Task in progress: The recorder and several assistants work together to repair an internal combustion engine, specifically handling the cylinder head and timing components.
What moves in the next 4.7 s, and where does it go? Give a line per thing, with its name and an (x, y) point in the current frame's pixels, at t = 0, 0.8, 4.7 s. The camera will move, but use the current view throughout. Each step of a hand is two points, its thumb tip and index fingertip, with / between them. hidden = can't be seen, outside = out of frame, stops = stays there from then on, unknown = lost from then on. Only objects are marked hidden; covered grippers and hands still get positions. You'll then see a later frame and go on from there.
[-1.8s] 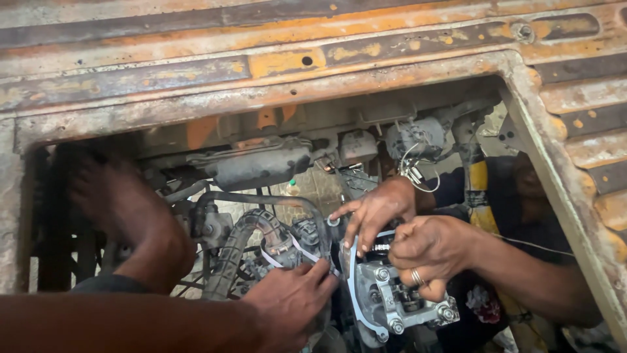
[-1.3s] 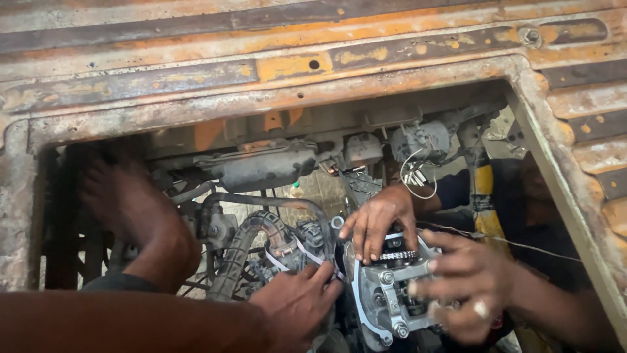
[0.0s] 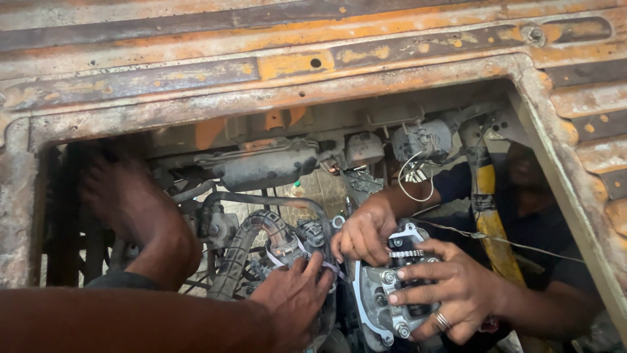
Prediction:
left hand: (307, 335)/(323, 269) (307, 338)/(321, 270) (320, 352)/(327, 271)
right hand: (439, 330)/(417, 335) (406, 279)/(393, 280) unknown

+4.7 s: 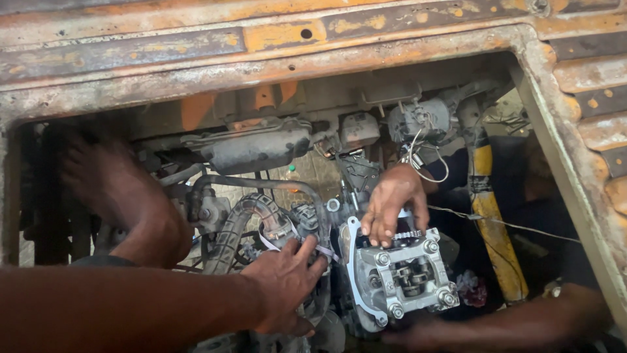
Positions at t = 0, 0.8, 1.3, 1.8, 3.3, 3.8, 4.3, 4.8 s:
left hand: (313, 339)/(320, 257) (310, 332)/(314, 252) (310, 333)/(316, 252) (309, 332)/(314, 253) (314, 332)/(317, 252) (312, 330)/(316, 250) stops

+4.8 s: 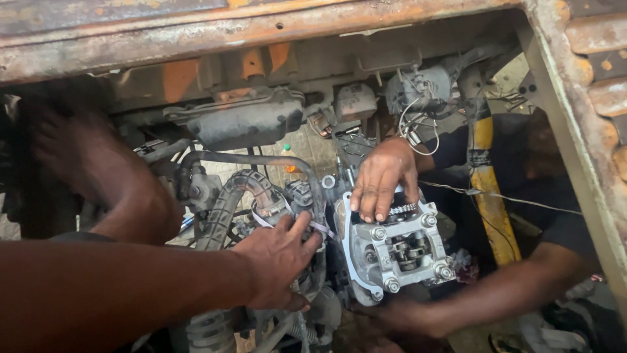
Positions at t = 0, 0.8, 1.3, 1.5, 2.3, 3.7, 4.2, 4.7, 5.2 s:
right hand: (443, 279)/(453, 279) (423, 309)/(425, 306) (424, 318)/(423, 312) (434, 317)/(432, 311) (431, 284)/(414, 267) (376, 331)/(373, 324) (360, 319)/(348, 312) (431, 336)/(435, 322) (422, 206)/(398, 195)

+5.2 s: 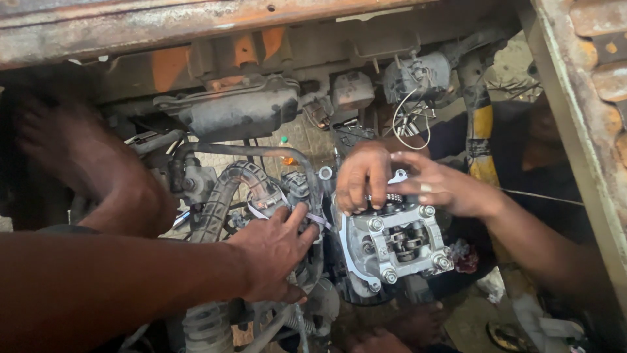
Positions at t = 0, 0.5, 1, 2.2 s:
left hand: (304, 304)/(306, 225) (303, 302)/(307, 223) (305, 303)/(310, 223) (297, 242)/(308, 225)
right hand: (423, 199)/(400, 188) (407, 201)/(384, 191) (394, 215)/(381, 217) (395, 252)/(370, 243)

